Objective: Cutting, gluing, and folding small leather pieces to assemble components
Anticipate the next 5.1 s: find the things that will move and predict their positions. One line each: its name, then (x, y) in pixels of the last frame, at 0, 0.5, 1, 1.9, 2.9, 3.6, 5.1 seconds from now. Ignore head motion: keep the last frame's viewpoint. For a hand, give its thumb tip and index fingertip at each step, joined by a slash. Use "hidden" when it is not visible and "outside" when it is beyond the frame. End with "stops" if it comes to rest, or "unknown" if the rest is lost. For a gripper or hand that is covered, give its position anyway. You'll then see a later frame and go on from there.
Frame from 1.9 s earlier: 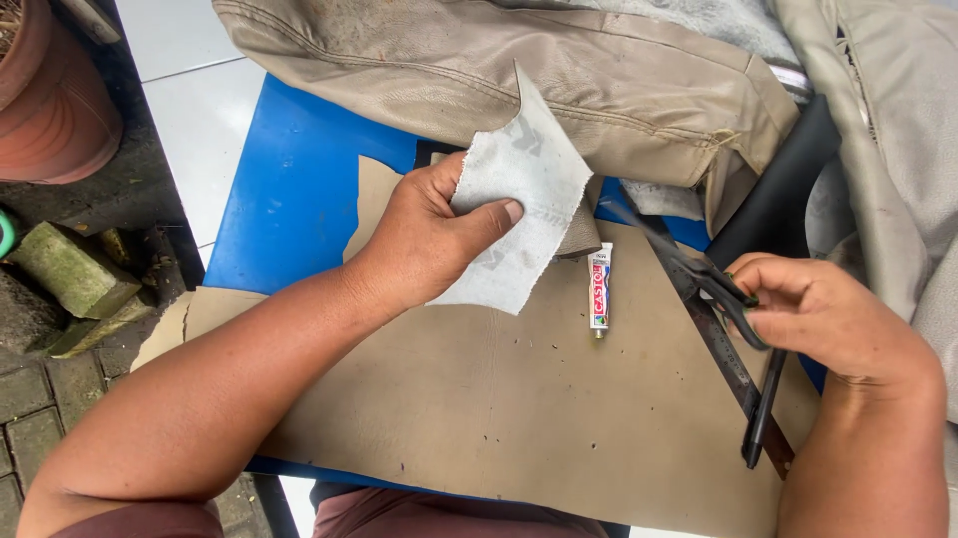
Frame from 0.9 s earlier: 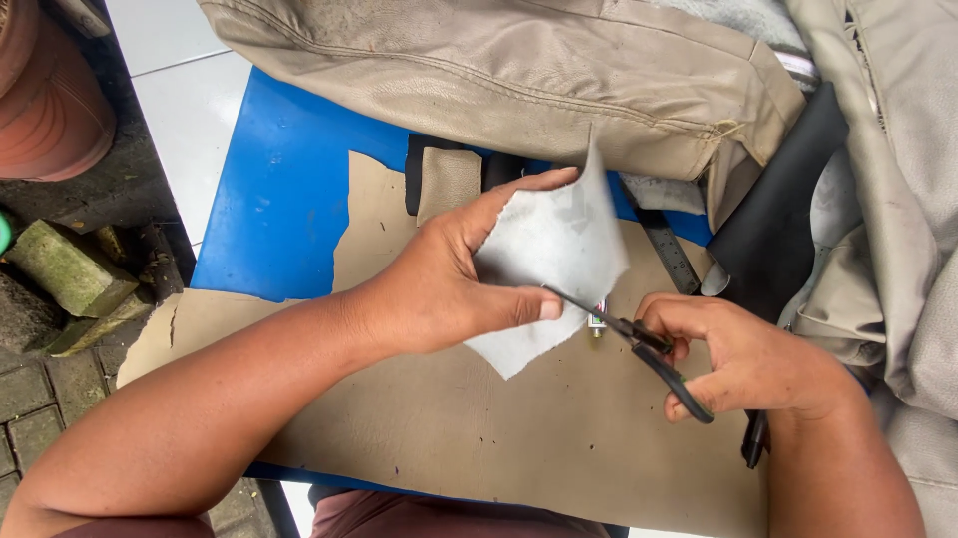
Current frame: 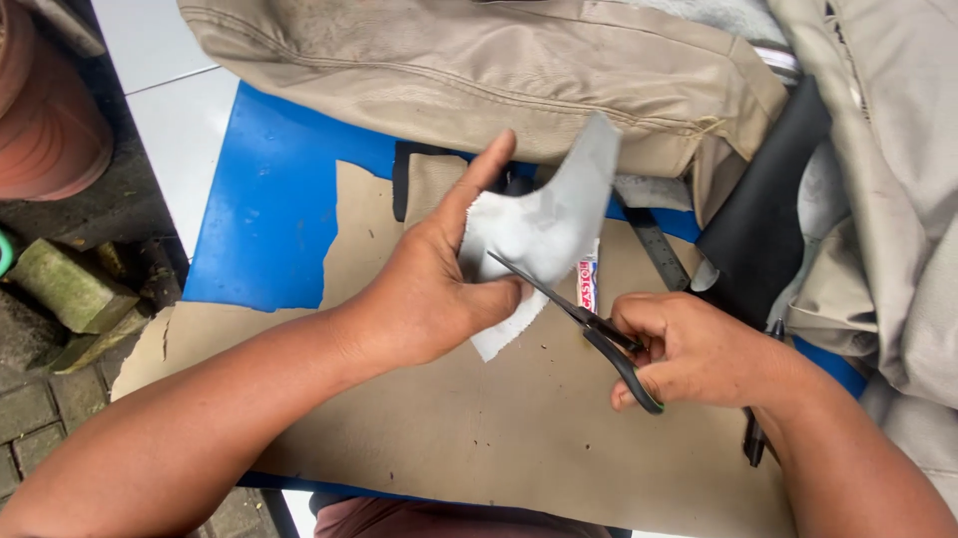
black leather piece with white backing: (542, 232) (516, 235) (540, 267) (539, 288) (516, 303) (504, 232) (528, 333)
black and green scissors: (587, 320) (593, 248) (599, 345) (617, 336) (620, 309) (646, 314) (619, 358)
left hand: (522, 287)/(509, 132) (554, 216)/(517, 82) (540, 314)/(527, 167) (541, 299)/(535, 277) (481, 276)/(536, 242) (491, 237)/(490, 143) (539, 322)/(534, 308)
right hand: (616, 401)/(641, 362) (612, 336)/(631, 326) (625, 432)/(630, 380) (644, 422)/(651, 375) (640, 337)/(695, 296) (668, 395)/(681, 364) (663, 430)/(646, 412)

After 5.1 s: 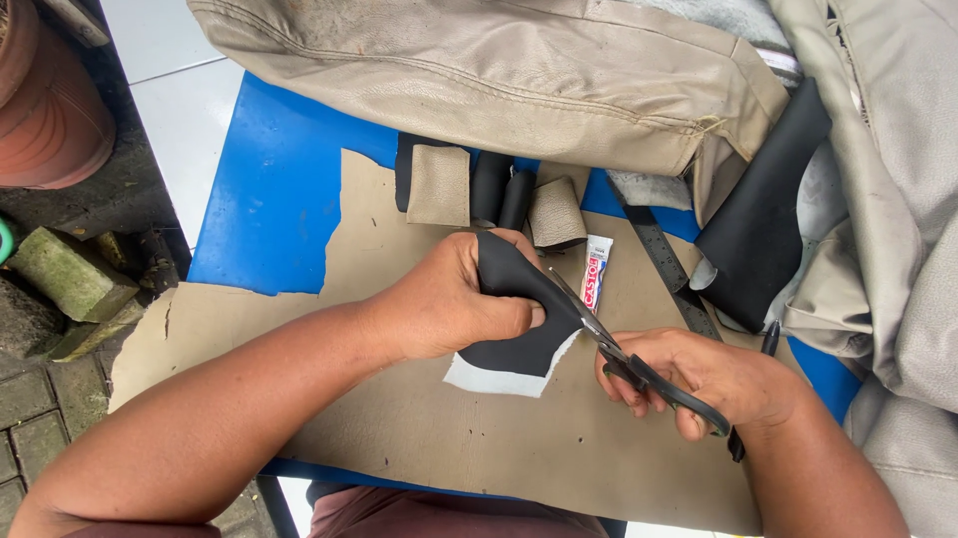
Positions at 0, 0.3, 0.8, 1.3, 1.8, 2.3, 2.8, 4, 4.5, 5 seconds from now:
black leather piece with white backing: (527, 326) (515, 342) (514, 344) (509, 333) (532, 342) (531, 342) (518, 309) (516, 320) (528, 337) (535, 342)
black and green scissors: (617, 353) (608, 365) (593, 370) (587, 356) (602, 372) (593, 372) (591, 361) (586, 388) (601, 370) (607, 386)
left hand: (539, 315)/(533, 301) (562, 342)/(552, 333) (554, 350)/(536, 337) (557, 334)/(527, 331) (553, 329)/(557, 318) (550, 335)/(559, 324) (557, 337)/(562, 335) (552, 371)/(555, 352) (550, 319)/(549, 302) (551, 340)/(549, 327)
right hand: (658, 423)/(642, 407) (678, 445)/(638, 419) (650, 451)/(639, 433) (626, 434)/(628, 429) (667, 458)/(614, 428) (646, 442)/(616, 435) (661, 438)/(603, 427) (647, 472)/(610, 459) (639, 440)/(619, 434) (695, 483)/(611, 452)

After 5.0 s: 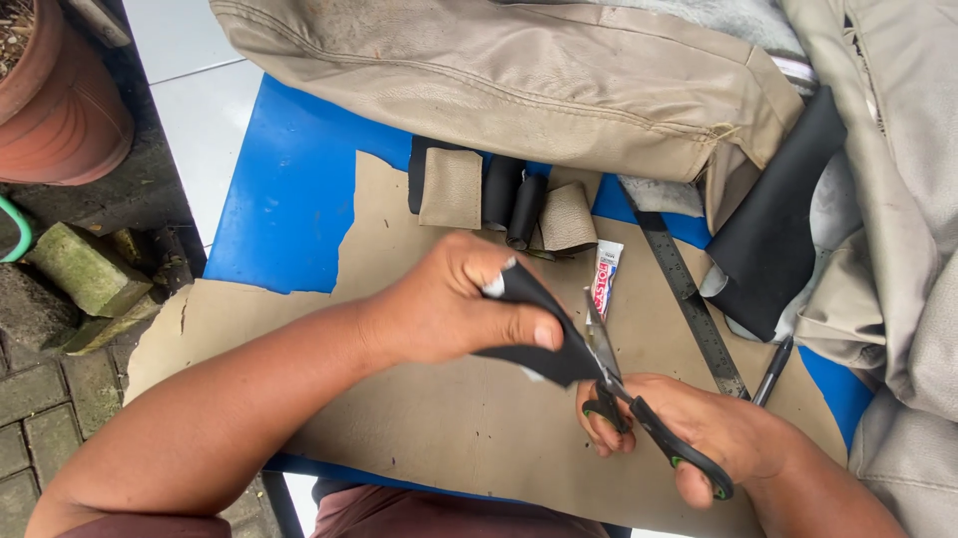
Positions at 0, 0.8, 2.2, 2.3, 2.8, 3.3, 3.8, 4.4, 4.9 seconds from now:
black and green scissors: (614, 386) (614, 376) (595, 391) (592, 387) (589, 376) (622, 375) (615, 385) (615, 379) (611, 360)
left hand: (557, 339)/(556, 326) (561, 326)/(568, 328) (566, 376)/(572, 358) (564, 373)/(567, 358) (564, 368)/(568, 353) (558, 301)/(571, 285) (560, 327)/(567, 320) (561, 321)/(568, 320) (555, 312)/(567, 295)
right hand: (702, 484)/(616, 452) (686, 472)/(634, 435) (621, 477)/(599, 441) (637, 472)/(604, 452) (630, 457)/(604, 450) (691, 462)/(603, 443) (646, 458)/(616, 446) (645, 457)/(591, 447) (681, 435)/(598, 437)

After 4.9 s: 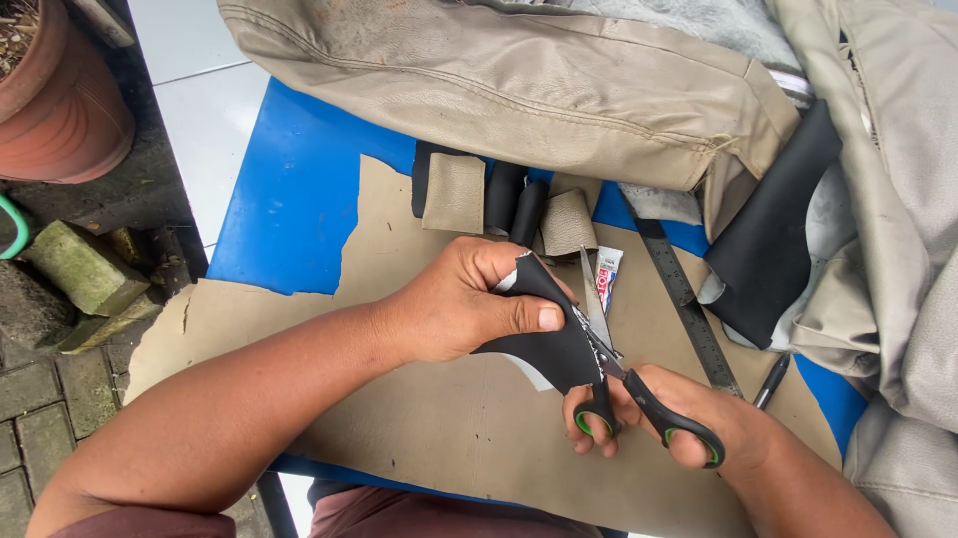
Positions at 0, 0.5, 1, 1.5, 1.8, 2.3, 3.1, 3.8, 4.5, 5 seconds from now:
black leather piece with white backing: (545, 338) (548, 366) (548, 375) (553, 344) (545, 327) (560, 382) (549, 404) (542, 432) (543, 434) (549, 401)
black and green scissors: (611, 366) (601, 384) (594, 377) (611, 351) (616, 363) (610, 371) (605, 397) (599, 412) (597, 408) (604, 370)
left hand: (557, 318)/(569, 302) (564, 350)/(567, 337) (564, 364)/(563, 353) (558, 307)/(566, 297) (546, 273)/(538, 283) (575, 333)/(575, 334) (565, 381)/(566, 376) (570, 407)/(574, 401) (577, 412)/(553, 402) (578, 352)/(554, 357)
right hand: (680, 439)/(597, 442) (665, 474)/(614, 438) (634, 465)/(601, 443) (659, 436)/(616, 418) (687, 453)/(606, 427) (655, 449)/(555, 401) (668, 494)/(565, 431) (646, 511)/(583, 424) (630, 531)/(572, 458) (665, 448)/(559, 410)

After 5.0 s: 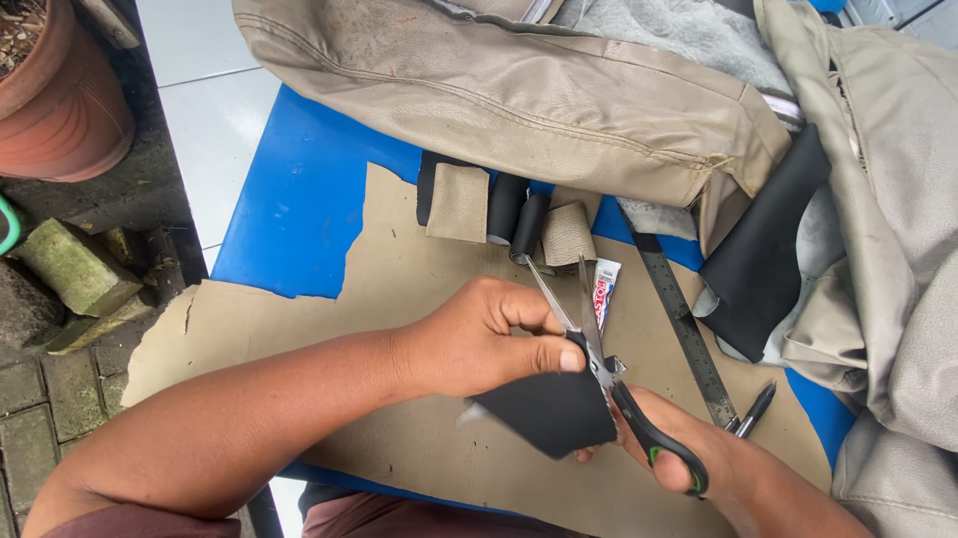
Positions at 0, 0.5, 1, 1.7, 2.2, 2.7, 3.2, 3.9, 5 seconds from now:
black leather piece with white backing: (551, 407) (541, 374) (542, 413) (546, 399) (551, 384) (560, 419) (546, 378) (521, 346) (530, 431)
black and green scissors: (605, 377) (611, 389) (600, 383) (609, 376) (612, 391) (650, 387) (706, 265) (703, 288) (695, 280)
left hand: (580, 359)/(556, 364) (560, 313)/(554, 317) (574, 353)/(569, 359) (579, 339)/(574, 348) (563, 316)/(566, 319) (581, 376)/(592, 375) (571, 334)/(550, 331) (544, 286)/(554, 299) (570, 357)/(584, 374)
right hand: (665, 452)/(559, 416) (680, 501)/(600, 456) (633, 480)/(593, 462) (687, 490)/(571, 447) (666, 501)/(586, 449) (714, 480)/(603, 403) (690, 318)/(740, 299) (751, 313)/(743, 297) (647, 359)/(628, 326)

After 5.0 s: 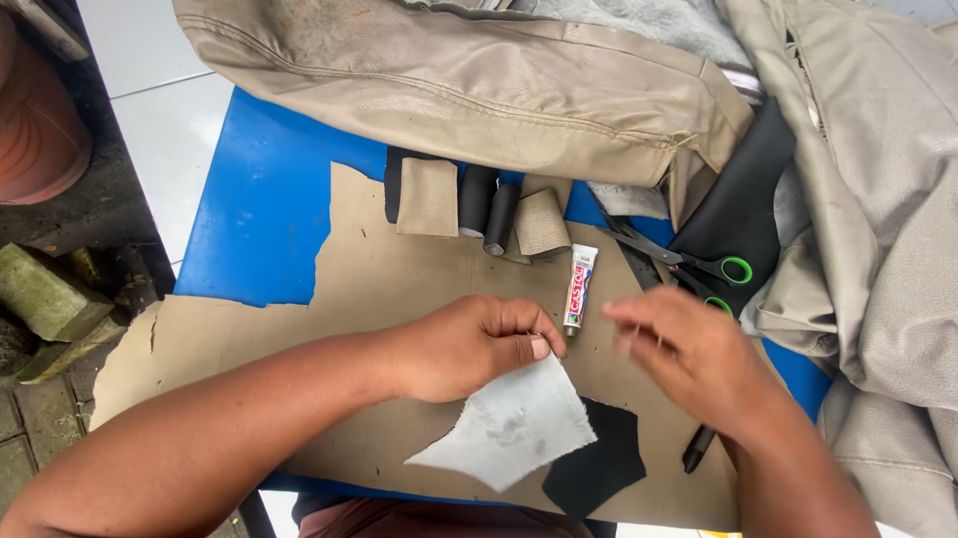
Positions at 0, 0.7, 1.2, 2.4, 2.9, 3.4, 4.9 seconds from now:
black leather piece with white backing: (512, 421) (528, 357) (540, 375) (538, 360) stops
Castol glue tube: (579, 287) (683, 277) (661, 319) (551, 308) (576, 303) (578, 310) (588, 302)
left hand: (547, 345)/(562, 360) (501, 303)/(504, 290) (505, 314)/(505, 314) (532, 413)/(537, 374) (535, 412)/(536, 372) stops
right hand: (624, 341)/(603, 309) (686, 279)/(699, 259) (660, 336)/(648, 300) (547, 314)/(542, 299) (565, 313)/(560, 302) (564, 320)/(558, 308) (575, 313)/(569, 306)

